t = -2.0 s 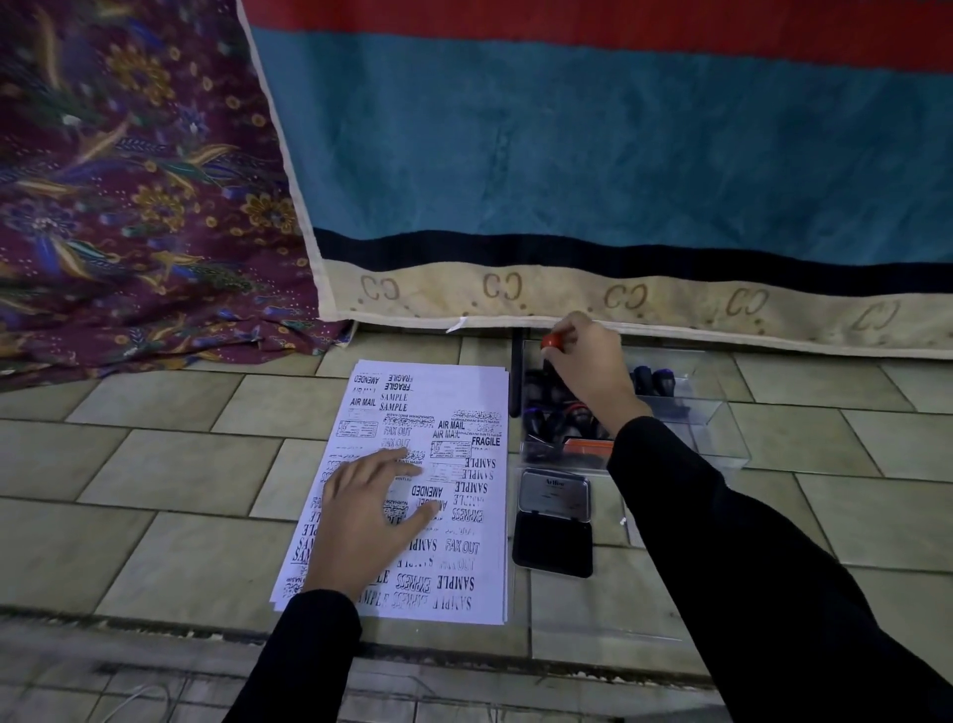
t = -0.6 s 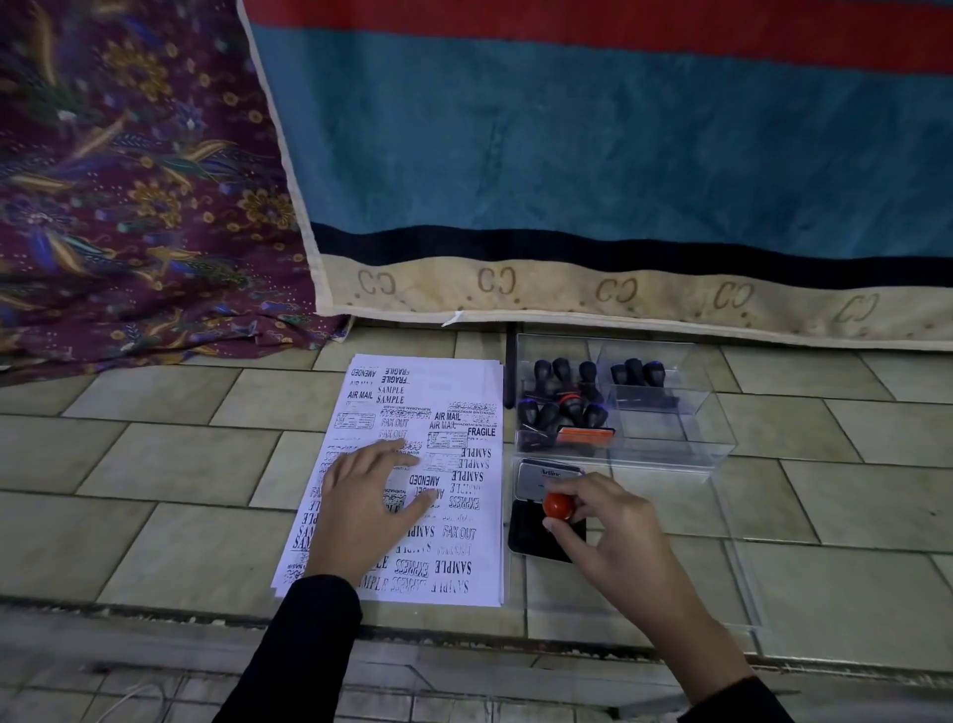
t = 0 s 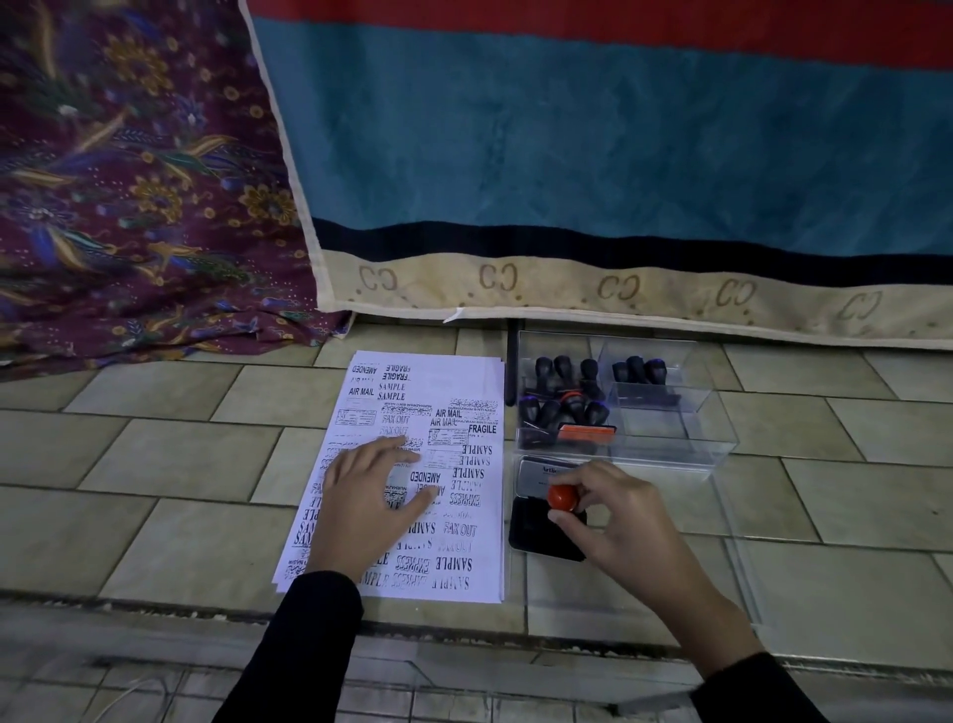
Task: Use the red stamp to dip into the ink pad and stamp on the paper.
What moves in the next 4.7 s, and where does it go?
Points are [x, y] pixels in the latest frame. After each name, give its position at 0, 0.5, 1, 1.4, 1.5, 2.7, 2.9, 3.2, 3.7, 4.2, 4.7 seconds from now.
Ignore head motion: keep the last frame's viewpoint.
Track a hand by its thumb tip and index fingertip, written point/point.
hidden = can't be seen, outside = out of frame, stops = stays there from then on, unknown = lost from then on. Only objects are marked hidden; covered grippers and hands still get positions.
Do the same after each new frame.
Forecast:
red-topped stamp: [561, 502] [439, 375] [422, 379] [426, 379] [432, 367] [557, 511] [556, 510] [556, 512] [528, 414] [428, 360] [422, 368]
right hand: [549, 514]/[548, 483] [434, 372]/[436, 352] [419, 374]/[420, 360] [422, 379]/[421, 365] [431, 362]/[433, 349] [542, 521]/[542, 494] [543, 521]/[543, 494] [540, 526]/[540, 499] [520, 409]/[525, 375] [425, 357]/[426, 349] [425, 367]/[430, 367]

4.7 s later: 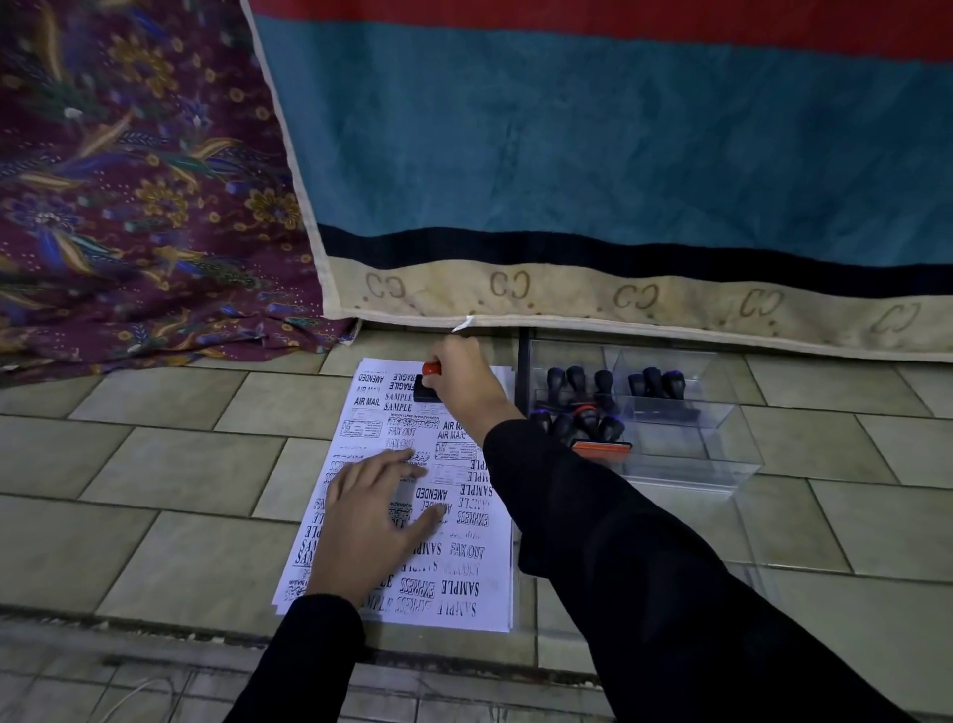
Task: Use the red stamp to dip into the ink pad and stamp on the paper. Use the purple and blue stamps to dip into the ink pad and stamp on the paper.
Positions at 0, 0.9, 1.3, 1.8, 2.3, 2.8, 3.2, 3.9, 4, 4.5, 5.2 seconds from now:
red-topped stamp: [429, 380] [456, 355] [676, 380] [674, 435] hidden hidden hidden [668, 447] stops
purple-topped stamp: [557, 383] [557, 383] [557, 383] [557, 383] [557, 383] [554, 378] [579, 358] [566, 536] [565, 535] [531, 455] [474, 390]
right hand: [433, 378]/[438, 378] [458, 352]/[460, 331] [674, 376]/[675, 357] [665, 426]/[667, 422] [609, 359]/[594, 356] [546, 368]/[561, 368] [576, 348]/[582, 328] [552, 536]/[559, 519] [552, 534]/[561, 522] [522, 449]/[527, 422] [471, 387]/[475, 377]

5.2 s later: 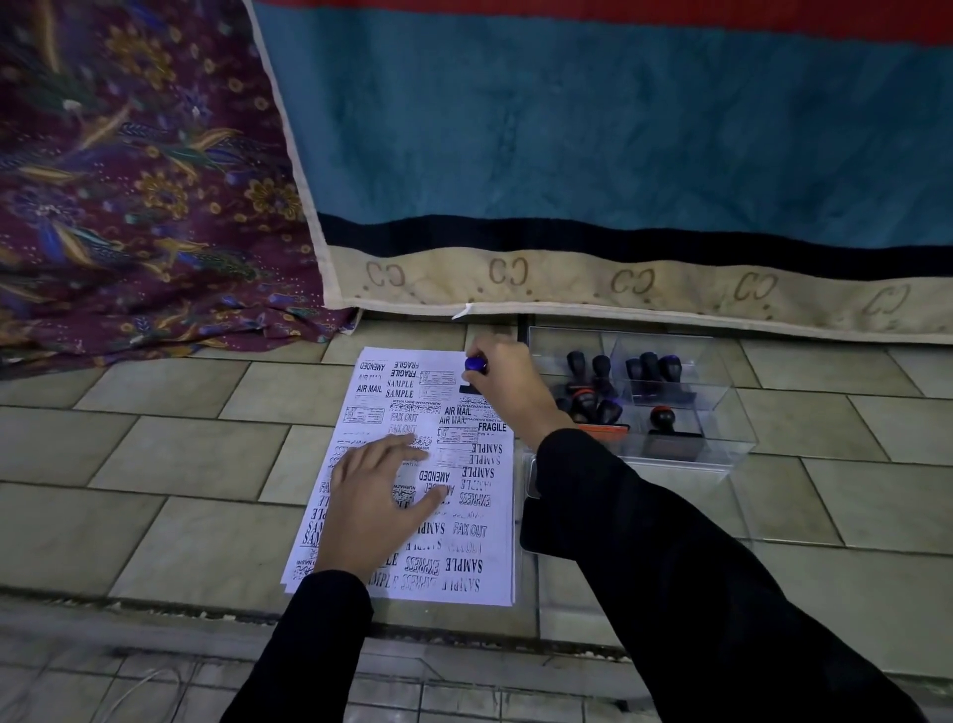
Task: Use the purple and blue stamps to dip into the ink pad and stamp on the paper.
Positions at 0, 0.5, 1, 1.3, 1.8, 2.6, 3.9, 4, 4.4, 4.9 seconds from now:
purple-topped stamp: [475, 374] [514, 347] [566, 509] [565, 511] [565, 518] [482, 364] [561, 327] [641, 337] [699, 410] hidden
right hand: [471, 373]/[475, 363] [514, 342]/[517, 327] [552, 512]/[556, 490] [551, 514]/[556, 501] [549, 519]/[561, 513] [476, 359]/[481, 350] [551, 322]/[550, 305] [633, 334]/[635, 312] [700, 411]/[698, 405] [628, 346]/[612, 343]

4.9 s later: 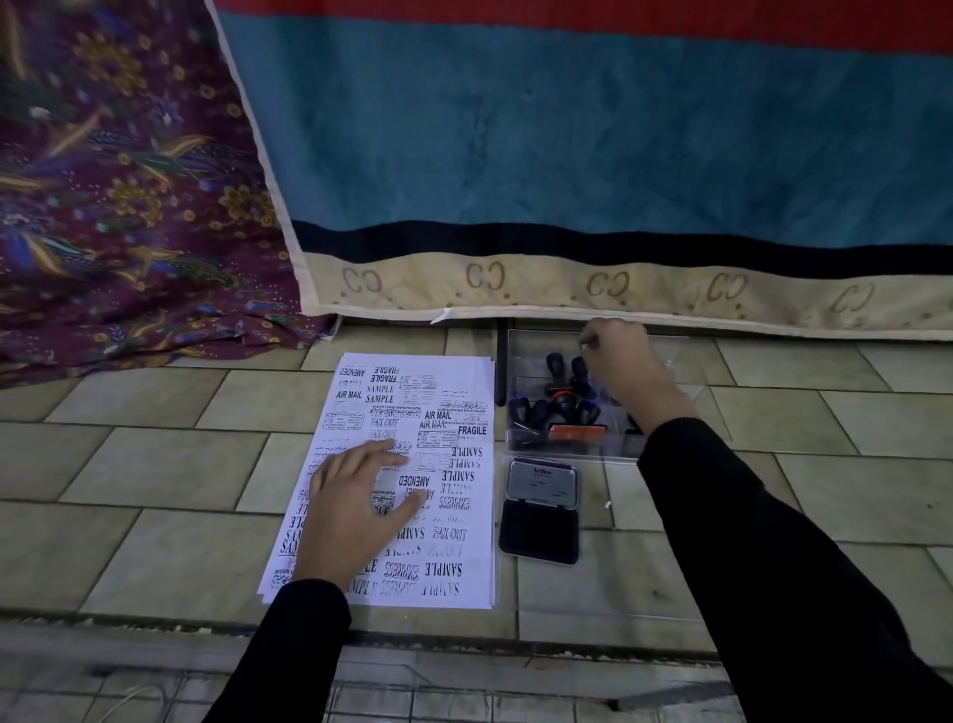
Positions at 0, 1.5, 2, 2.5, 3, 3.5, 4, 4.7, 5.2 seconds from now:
dark blue stamp with sticker: [557, 367] [547, 506] [544, 510] [470, 358] [456, 367] [485, 342] [544, 498] [535, 520] [525, 462]
right hand: [604, 347]/[589, 344] [534, 510]/[540, 490] [531, 519]/[538, 503] [469, 355]/[472, 342] [452, 363]/[459, 356] [482, 338]/[490, 327] [529, 498]/[537, 481] [521, 523]/[534, 511] [509, 454]/[518, 439]

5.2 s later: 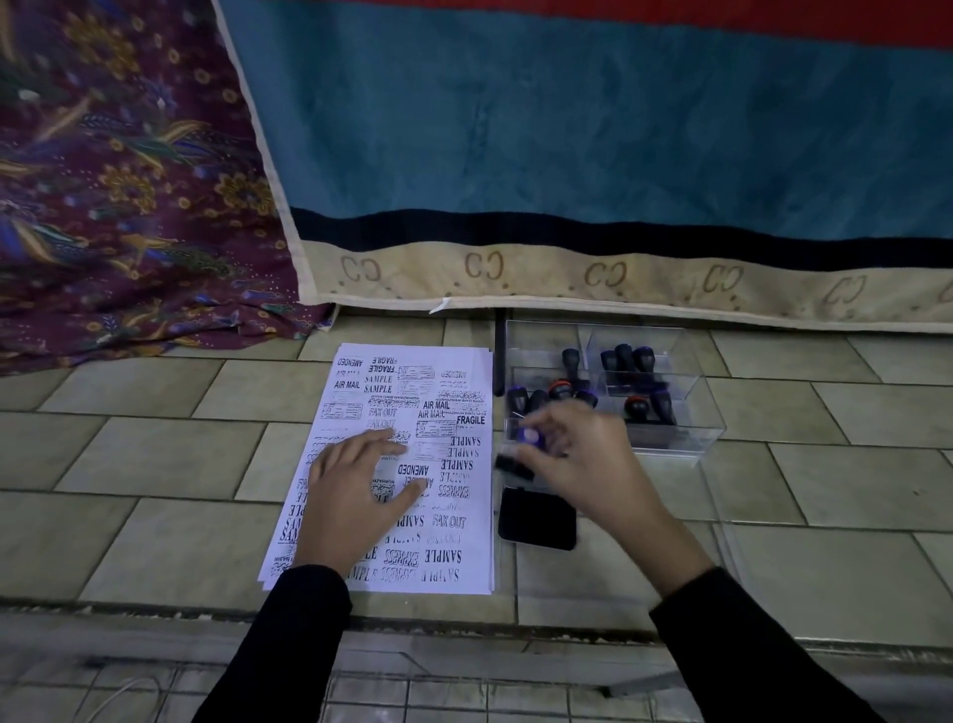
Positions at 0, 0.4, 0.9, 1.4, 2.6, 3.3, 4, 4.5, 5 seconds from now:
dark blue stamp with sticker: [524, 450] [459, 341] [452, 349] [450, 351] [660, 384] [656, 386] stops
light blue stamp with orange dot: [570, 364] [570, 364] [570, 364] [570, 364] [570, 364] [559, 405] [544, 464] [540, 495] [543, 502]
right hand: [509, 442]/[518, 427] [456, 335]/[458, 334] [450, 346]/[452, 341] [460, 347]/[458, 348] [659, 392]/[668, 380] [574, 343]/[570, 338] [528, 467]/[538, 442] [520, 504]/[528, 482] [528, 511]/[528, 489]

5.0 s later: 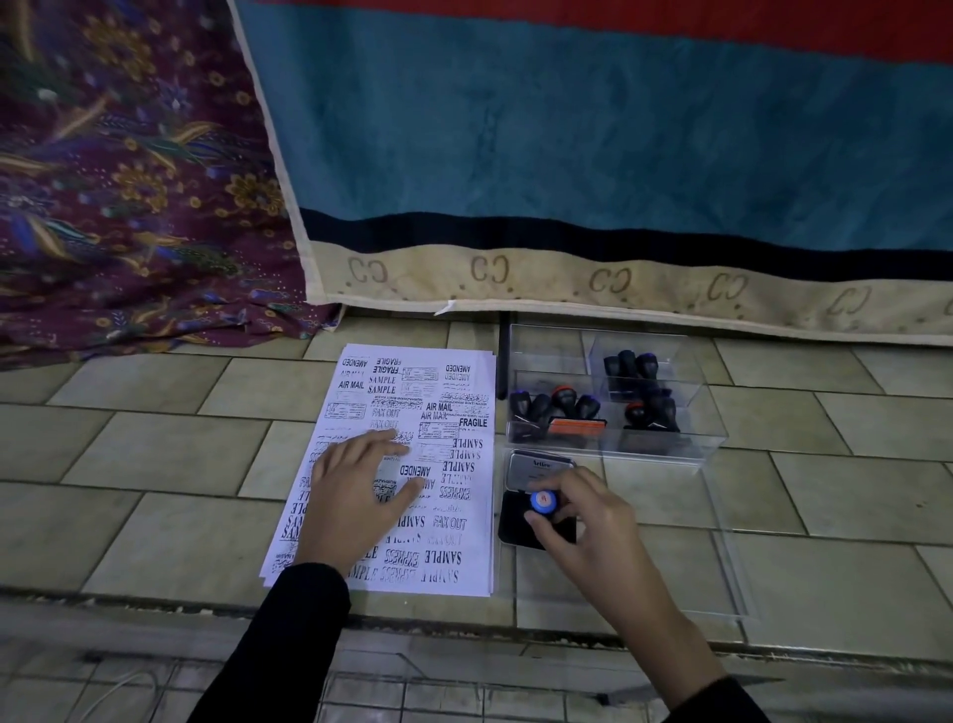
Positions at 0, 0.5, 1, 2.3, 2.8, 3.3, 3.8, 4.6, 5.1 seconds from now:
light blue stamp with orange dot: [543, 505] [462, 362] [424, 349] [548, 499] [549, 500] [548, 506] [468, 334] [420, 341] [418, 343]
right hand: [529, 514]/[529, 492] [460, 359]/[460, 340] [425, 345]/[426, 338] [536, 499]/[543, 483] [535, 505]/[549, 499] [533, 511]/[549, 507] [473, 339]/[471, 320] [431, 340]/[427, 343] [439, 343]/[433, 341]

